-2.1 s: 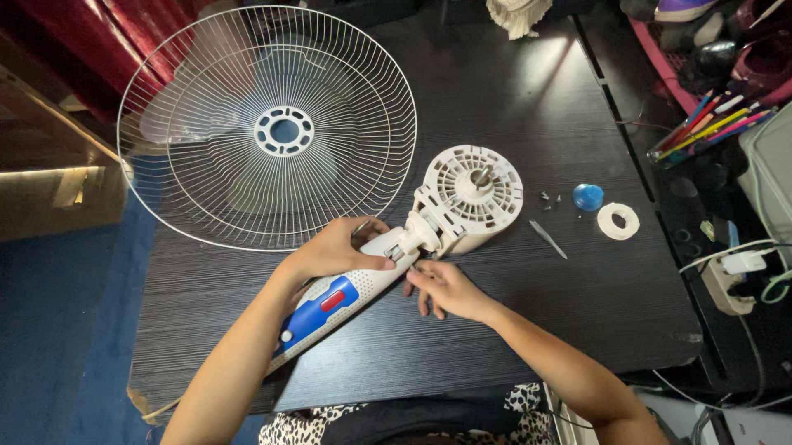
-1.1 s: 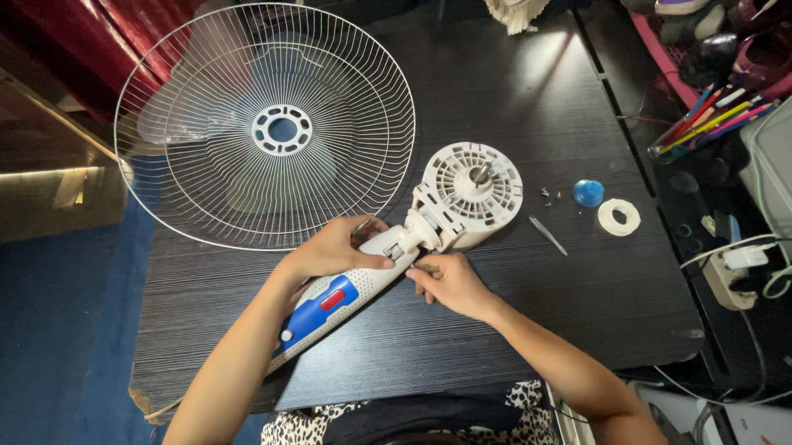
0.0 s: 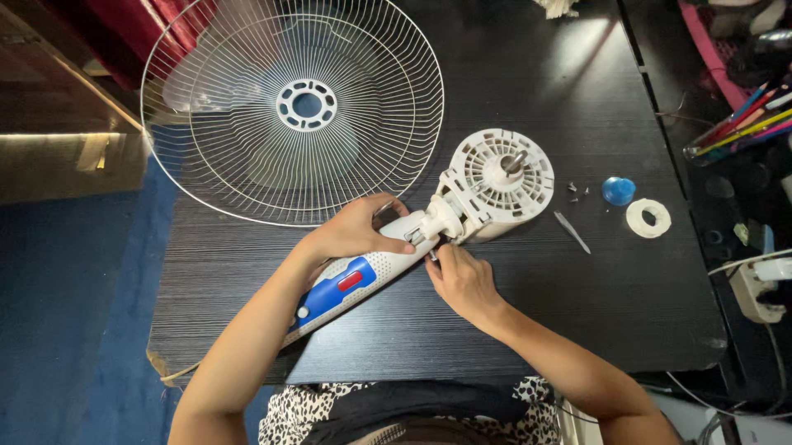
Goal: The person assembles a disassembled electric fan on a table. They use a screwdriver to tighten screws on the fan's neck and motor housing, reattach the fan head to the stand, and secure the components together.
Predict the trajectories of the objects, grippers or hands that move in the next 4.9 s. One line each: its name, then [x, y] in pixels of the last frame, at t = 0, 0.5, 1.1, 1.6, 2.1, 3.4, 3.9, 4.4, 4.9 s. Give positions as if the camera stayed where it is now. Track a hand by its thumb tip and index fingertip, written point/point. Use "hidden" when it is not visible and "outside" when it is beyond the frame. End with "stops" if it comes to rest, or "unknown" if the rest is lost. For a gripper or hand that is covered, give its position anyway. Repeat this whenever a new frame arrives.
black-handled screwdriver: [385, 208] [382, 208] [382, 211] [382, 210] [381, 211] hidden hidden [378, 203] [376, 191]
left hand: [408, 253]/[404, 221] [407, 253]/[404, 220] [407, 253]/[406, 221] [407, 252]/[406, 218] [408, 251]/[407, 217] [409, 252]/[408, 217] [407, 237]/[404, 217] [401, 211]/[402, 213] [409, 200]/[411, 194]
right hand: [426, 259]/[441, 259] [426, 260]/[426, 265] [424, 266]/[440, 260] [426, 262]/[436, 262] [428, 256]/[429, 266] [424, 262]/[441, 258] [422, 267]/[439, 256] [431, 255]/[437, 254] [436, 255]/[445, 246]

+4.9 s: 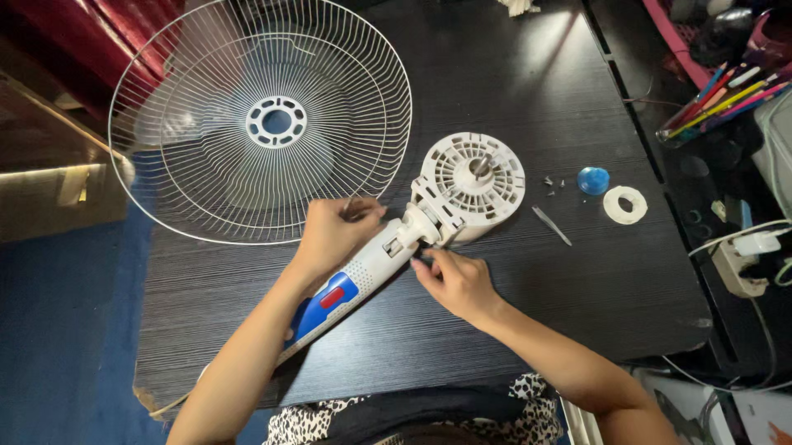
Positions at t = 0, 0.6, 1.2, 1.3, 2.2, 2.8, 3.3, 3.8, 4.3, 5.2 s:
white fan stand column with blue button panel: [322, 304] [322, 304] [322, 304] [322, 304] [322, 304] [322, 304] [292, 328] [287, 321] [312, 319] [295, 325]
black-handled screwdriver: [349, 208] [388, 272] [425, 320] [426, 321] [444, 352] [417, 291] [395, 242] [396, 236] [394, 233] [263, 321]
silver bolt: hidden hidden [415, 262] [415, 262] hidden hidden hidden hidden hidden [570, 213]
left hand: [382, 214]/[385, 208] [420, 276]/[416, 249] [488, 380]/[453, 346] [483, 373]/[455, 339] [431, 333]/[438, 308] [425, 308]/[400, 290] [406, 254]/[384, 233] [406, 266]/[395, 213] [405, 268]/[402, 226] [365, 327]/[339, 255]
right hand: [416, 265]/[425, 256] [496, 258]/[491, 252] [570, 195]/[573, 195] [574, 193]/[577, 194] [409, 262]/[397, 271] [408, 280]/[421, 272] [408, 259]/[412, 269] [417, 272]/[419, 262] [414, 266]/[410, 273] [569, 217]/[579, 210]

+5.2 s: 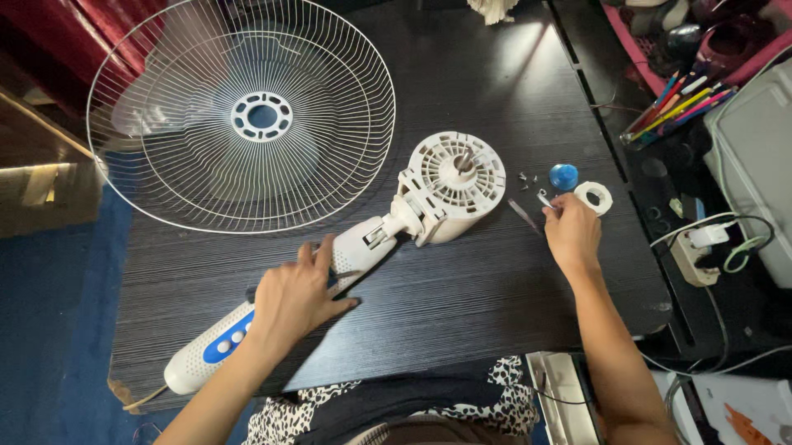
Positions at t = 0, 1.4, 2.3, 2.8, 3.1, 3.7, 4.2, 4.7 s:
white fan stand column with blue button panel: [285, 303] [361, 346] [430, 325] [414, 322] [419, 318] [422, 320] [425, 321] [430, 318]
white fan motor housing: [453, 185] [444, 157] [453, 149] stops
black-handled screwdriver: [254, 295] [338, 314] [358, 256] [377, 227] [383, 248] [389, 246] [393, 253] [398, 254]
left hand: [353, 305]/[329, 234] [372, 343]/[367, 296] [383, 256]/[375, 242] [377, 239]/[374, 217] [402, 266]/[376, 208] [416, 268]/[391, 207] [417, 263]/[413, 218] [419, 268]/[415, 217]
right hand: [546, 207]/[556, 201] [435, 213]/[476, 167] [442, 289]/[462, 241] [412, 228]/[400, 229] [428, 227]/[424, 220] [416, 239]/[417, 234] [446, 253]/[439, 236] [596, 228]/[608, 227]

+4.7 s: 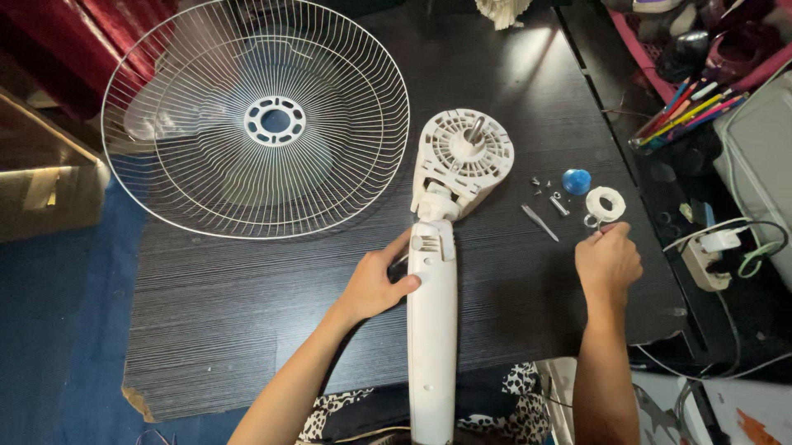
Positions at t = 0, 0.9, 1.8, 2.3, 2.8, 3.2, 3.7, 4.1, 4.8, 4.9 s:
white fan stand column with blue button panel: [433, 331] [424, 344] [420, 326] [420, 324] [427, 323] [429, 321] stops
black-handled screwdriver: [398, 265] [409, 269] [522, 249] [501, 269] [465, 294] [466, 283] [489, 294] [490, 289] [485, 289] [481, 285]
metal torsion spring: [592, 222] [576, 218] stops
left hand: [421, 279]/[415, 227] [380, 228]/[391, 219] [444, 243]/[448, 236] [445, 244]/[465, 233] [448, 240]/[466, 231] [450, 243]/[469, 228] [476, 305]/[503, 289] [475, 299]/[497, 285] [488, 306]/[484, 273] [487, 314]/[489, 275]
right hand: [595, 234]/[608, 233] [439, 298]/[448, 304] [539, 254]/[546, 219] [522, 288]/[534, 252] [461, 341]/[492, 311] [497, 341]/[471, 317] [512, 329]/[484, 302] [489, 332]/[490, 292] [491, 331]/[501, 285] [487, 336]/[499, 299]

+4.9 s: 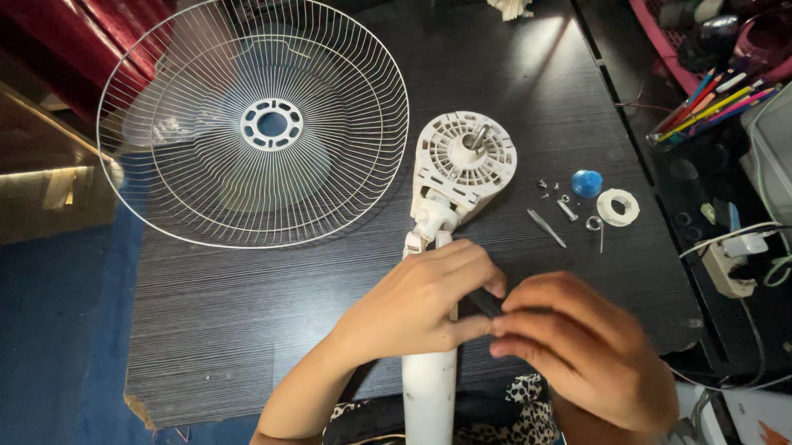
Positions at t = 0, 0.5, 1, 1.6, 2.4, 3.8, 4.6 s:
black-handled screwdriver: [488, 303] [492, 312] [485, 309] [499, 317] [487, 324] [483, 331] [485, 321]
left hand: [494, 333]/[496, 292] [493, 333]/[492, 297] [495, 333]/[491, 297] [495, 338]/[491, 302] [471, 333]/[496, 316] [483, 349]/[501, 308] [481, 337]/[497, 313]
right hand: [493, 357]/[506, 321] [489, 358]/[497, 312] [496, 370]/[498, 326] [500, 359]/[507, 319] [523, 375]/[501, 346] [513, 378]/[501, 345] [516, 369]/[498, 340]

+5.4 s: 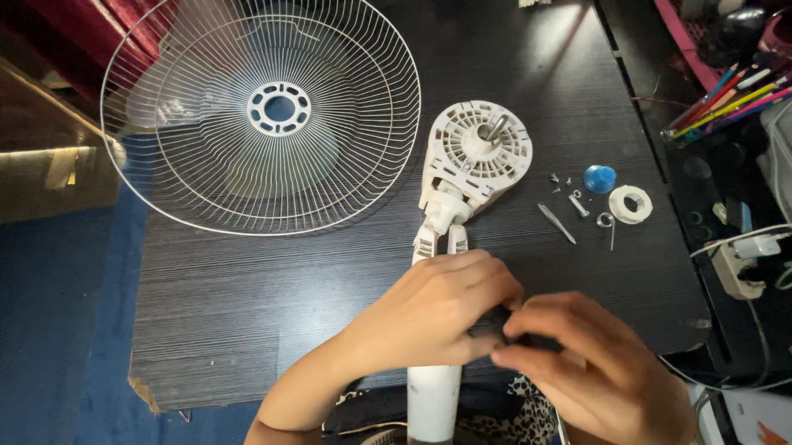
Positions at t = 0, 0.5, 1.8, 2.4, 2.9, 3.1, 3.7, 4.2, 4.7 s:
white fan stand column with blue button panel: [434, 372] [430, 331] [431, 337] [427, 341] [421, 353] stops
black-handled screwdriver: [505, 326] [552, 303] [464, 300] [459, 288] [478, 299] [464, 309] [422, 298] [419, 291] [415, 285]
left hand: [503, 343]/[509, 302] [426, 286]/[435, 207] [448, 306]/[464, 221] [449, 311]/[463, 219] [444, 314]/[474, 264] [447, 316]/[457, 291] [434, 309]/[442, 290] [423, 320]/[448, 307] [418, 295]/[428, 278]
right hand: [511, 382]/[505, 351] [611, 319]/[611, 310] [456, 340]/[476, 317] [494, 336]/[472, 317] [463, 335]/[463, 306] [448, 345]/[462, 294] [444, 357]/[432, 319] [435, 354]/[422, 332] [414, 333]/[418, 291]

